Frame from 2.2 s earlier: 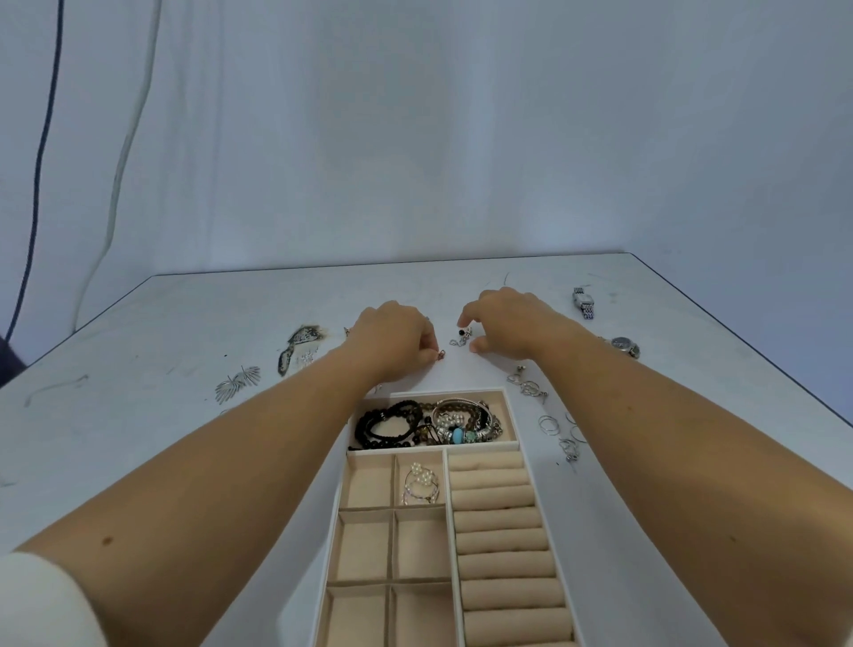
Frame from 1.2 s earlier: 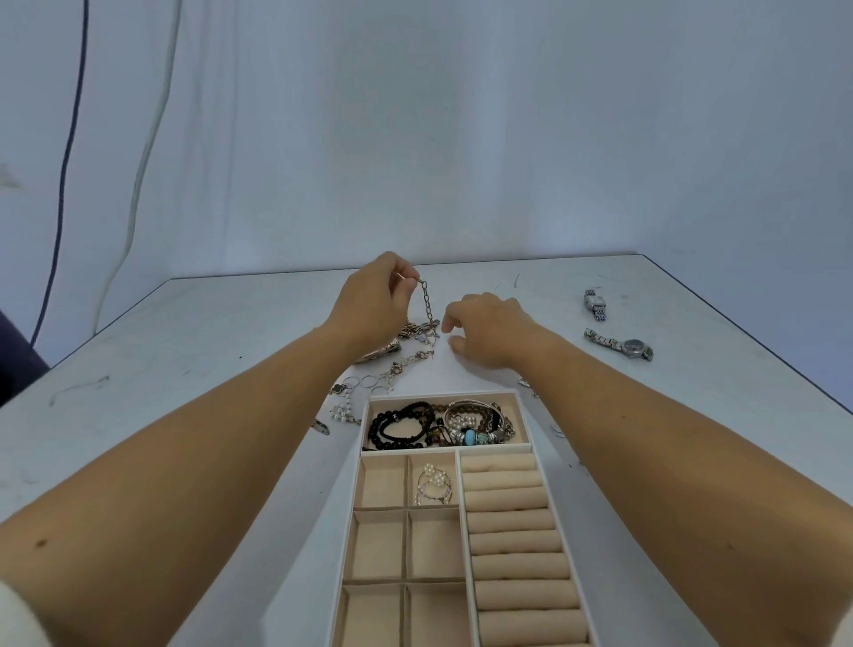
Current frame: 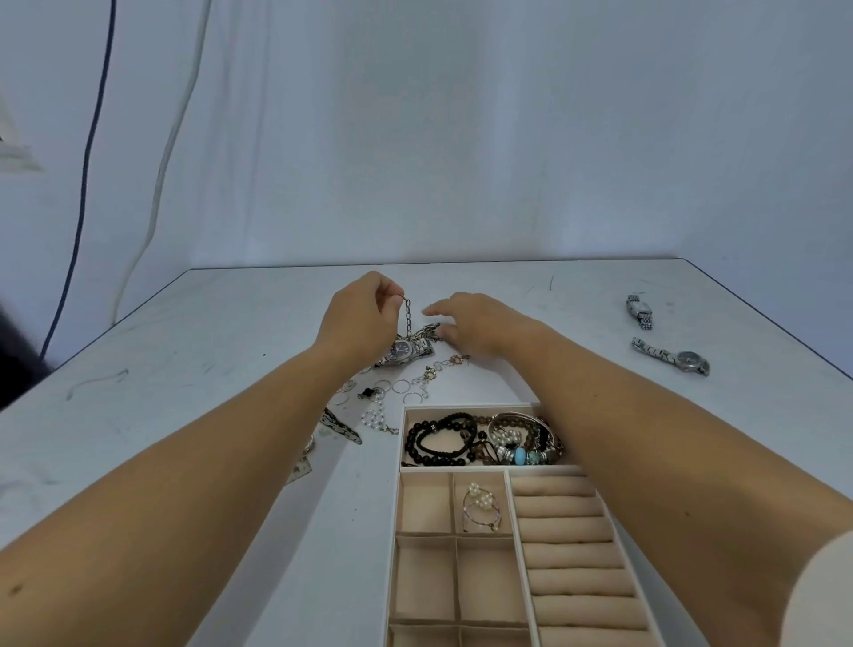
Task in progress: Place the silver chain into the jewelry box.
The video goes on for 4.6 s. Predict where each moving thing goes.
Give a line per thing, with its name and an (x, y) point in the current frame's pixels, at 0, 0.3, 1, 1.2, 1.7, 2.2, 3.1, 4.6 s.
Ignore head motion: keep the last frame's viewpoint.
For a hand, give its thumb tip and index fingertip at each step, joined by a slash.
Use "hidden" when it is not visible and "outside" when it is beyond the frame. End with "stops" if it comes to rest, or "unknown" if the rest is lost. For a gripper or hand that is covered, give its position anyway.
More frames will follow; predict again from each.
short metal link bracelet: (408, 319) (405, 322) (407, 322) (409, 321) (405, 321) (398, 329) (316, 369) (392, 380)
long chunky silver chain: (429, 331) (428, 333) (429, 304) (437, 300) (438, 313) (448, 349) (451, 358) (451, 358)
pearl bead bracelet: (377, 415) (377, 415) (377, 415) (377, 415) (377, 415) (377, 415) hidden (443, 363)
left hand: (395, 292)/(400, 293) (392, 298)/(397, 300) (398, 293)/(404, 294) (400, 291)/(407, 291) (402, 288)/(405, 282) (394, 306)/(397, 295) (316, 324)/(320, 315) (390, 322)/(387, 300)
right hand: (438, 324)/(426, 309) (433, 329)/(443, 330) (440, 270)/(430, 270) (447, 260)/(435, 260) (446, 270)/(440, 272) (457, 324)/(452, 326) (358, 433)/(377, 403) (452, 333)/(430, 324)

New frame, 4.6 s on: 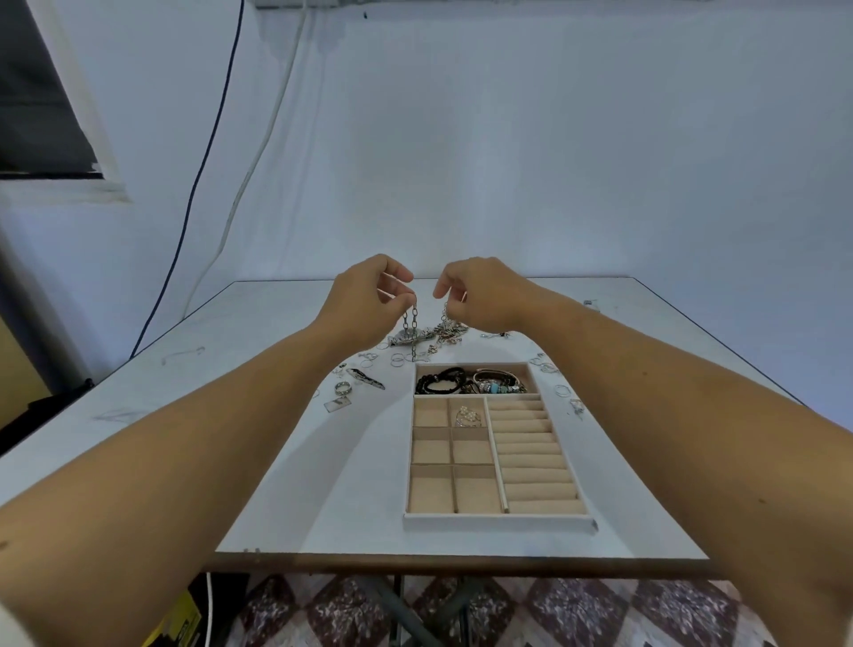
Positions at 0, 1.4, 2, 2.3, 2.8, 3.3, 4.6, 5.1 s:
short metal link bracelet: (412, 330) (447, 363) hidden hidden hidden hidden hidden hidden
pearl bead bracelet: (444, 324) (477, 348) (469, 342) (459, 334) (446, 363) (439, 383) stops
left hand: (412, 293)/(410, 279) (448, 341)/(446, 323) (436, 367)/(432, 345) (415, 347)/(410, 331) (411, 357)/(407, 344) (422, 368)/(419, 359) (442, 318)/(433, 317) (450, 313)/(446, 320)
right hand: (450, 302)/(436, 298) (489, 308)/(462, 290) (477, 304)/(454, 292) (461, 279)/(441, 271) (449, 323)/(431, 318) (447, 370)/(443, 369) (457, 314)/(454, 307) (475, 312)/(467, 316)

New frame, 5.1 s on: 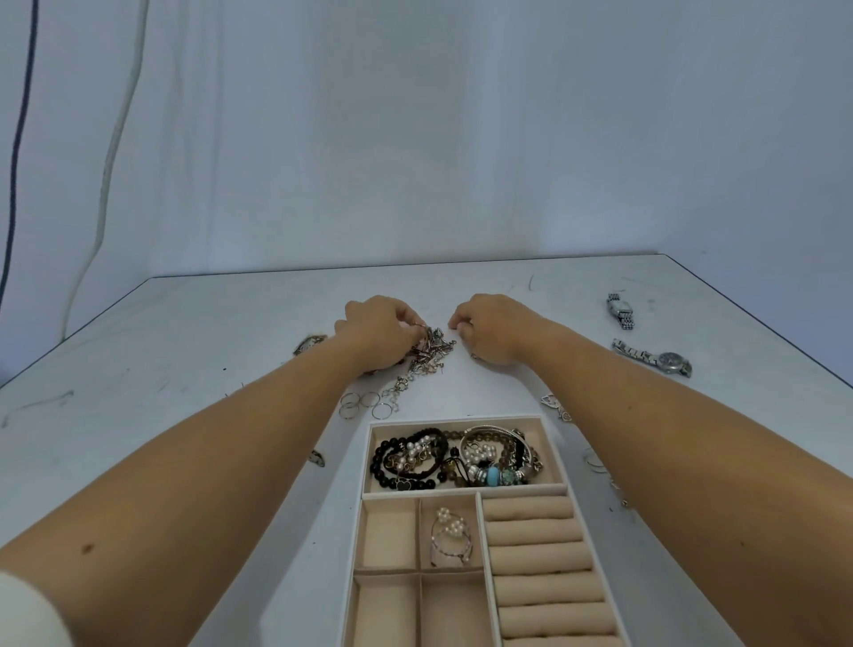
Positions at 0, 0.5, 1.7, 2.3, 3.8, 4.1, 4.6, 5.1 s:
long chunky silver chain: (431, 347) (415, 338) (432, 345) (414, 306) (367, 340) (363, 327) (363, 287) (371, 218)
thin delicate silver chain: hidden (479, 355) (479, 355) (479, 355) (448, 362) (460, 355) (480, 308) (514, 278)
left hand: (427, 326)/(420, 337) (397, 270)/(417, 294) (426, 325)/(421, 323) (416, 222)/(412, 235) (367, 228)/(370, 246) (367, 221)/(372, 235) (358, 130)/(368, 143) outside
right hand: (462, 321)/(451, 324) (488, 329)/(467, 326) (489, 339)/(469, 330) (498, 335)/(476, 324) (446, 349)/(445, 353) (457, 315)/(454, 326) (468, 259)/(451, 257) (480, 213)/(468, 207)

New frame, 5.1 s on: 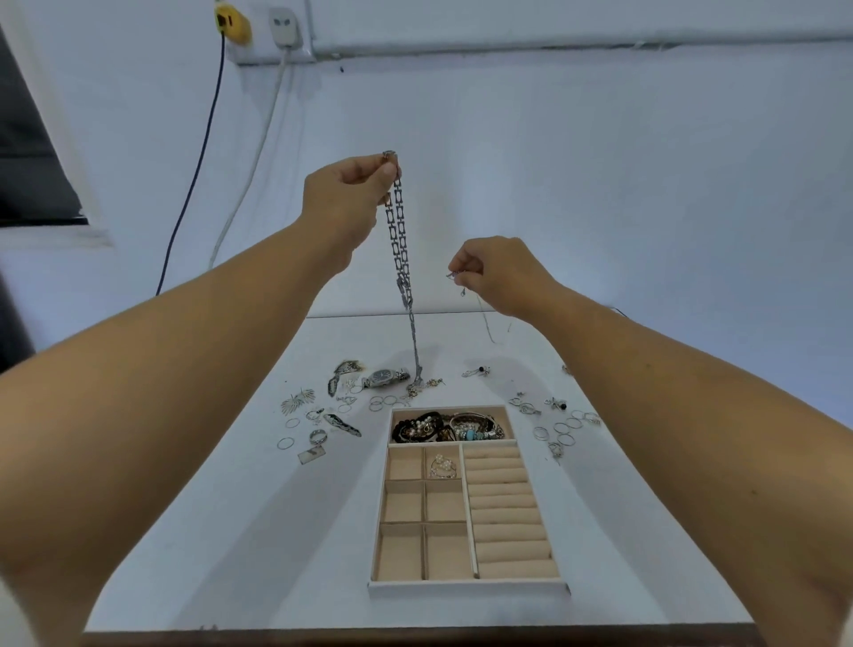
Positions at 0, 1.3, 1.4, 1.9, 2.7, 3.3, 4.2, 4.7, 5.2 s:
long chunky silver chain: (404, 277) (406, 377) (405, 379) (417, 402) (400, 348) (406, 254) (411, 286) (406, 333) (422, 408)
thin delicate silver chain: (482, 313) (459, 365) (455, 366) (459, 377) (465, 379) (471, 362) (472, 372) (476, 380) (471, 386)
left hand: (395, 164)/(397, 160) (403, 310)/(405, 307) (403, 315)/(405, 315) (416, 361)/(417, 362) (400, 269)/(401, 271) (389, 101)/(392, 104) (387, 139)/(391, 138) (399, 217)/(402, 219) (428, 341)/(427, 345)
right hand: (460, 276)/(453, 272) (452, 325)/(448, 323) (451, 325)/(447, 321) (453, 340)/(450, 338) (457, 343)/(453, 340) (463, 318)/(460, 317) (457, 334)/(453, 332) (463, 349)/(457, 345) (459, 357)/(455, 353)

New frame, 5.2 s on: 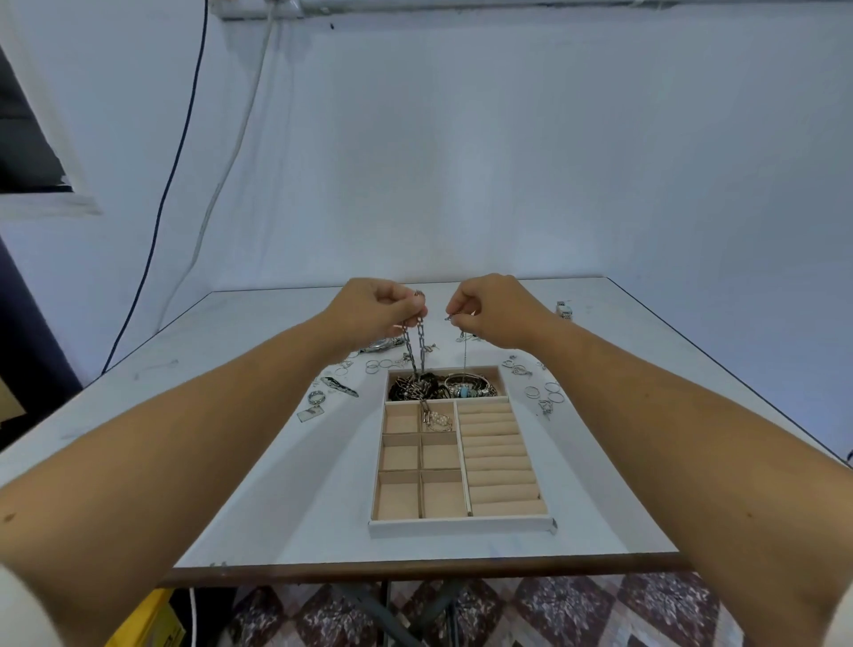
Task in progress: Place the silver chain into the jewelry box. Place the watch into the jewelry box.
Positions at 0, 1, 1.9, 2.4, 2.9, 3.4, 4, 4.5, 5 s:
long chunky silver chain: (417, 367) (421, 390) stops
large dark-dial silver watch: (382, 344) (382, 344) (382, 344) (382, 344) (382, 344) (382, 344) (382, 344) (378, 335) (400, 328)
left hand: (423, 301)/(422, 306) (417, 382)/(421, 379) (421, 366)/(418, 366) (420, 368)/(418, 348) (420, 361)/(416, 347) (382, 344)/(382, 333) (310, 345)/(298, 323) (391, 346)/(378, 331) (408, 338)/(391, 329)
right hand: (454, 318)/(450, 314) (458, 329)/(453, 327) (458, 325)/(454, 321) (459, 351)/(454, 343) (464, 356)/(459, 349) (479, 343)/(475, 340) (415, 337)/(410, 323) (396, 337)/(395, 330) (450, 328)/(449, 321)

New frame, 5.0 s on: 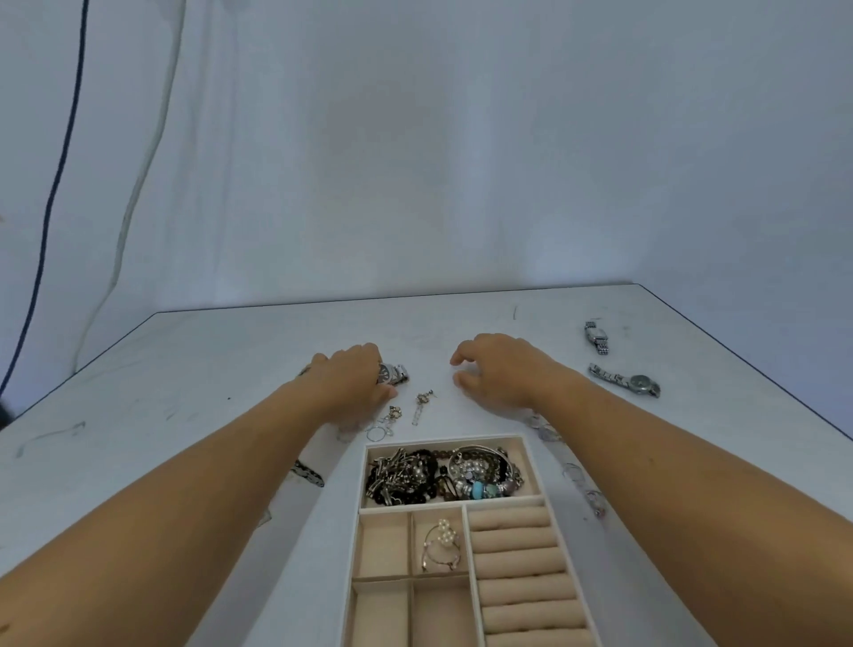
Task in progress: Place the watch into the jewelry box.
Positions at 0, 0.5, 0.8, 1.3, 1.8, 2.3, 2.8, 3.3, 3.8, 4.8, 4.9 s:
large dark-dial silver watch: (385, 374) (517, 359) (549, 360) (529, 371) (402, 457) (405, 450) (427, 463) (436, 477) (429, 477) stops
slim round silver watch: (636, 383) (636, 383) (636, 379) (604, 383) (536, 439) (475, 435) (503, 427) (503, 432) (507, 435) (517, 447) (512, 466)
left hand: (397, 382)/(375, 368) (523, 371)/(508, 346) (552, 371)/(536, 346) (537, 377)/(512, 357) (399, 406)/(402, 423) (406, 402)/(399, 406) (424, 416)/(430, 402) (436, 431)/(435, 425) (431, 434)/(431, 407) (419, 458)/(412, 411) (421, 461)/(413, 413)
right hand: (454, 369)/(451, 357) (611, 374)/(606, 352) (636, 377)/(640, 378) (617, 393)/(595, 369) (507, 416)/(502, 376) (452, 420)/(474, 389) (482, 418)/(487, 391) (482, 423)/(486, 394) (485, 425)/(486, 400) (502, 423)/(497, 409) (500, 424)/(494, 425)

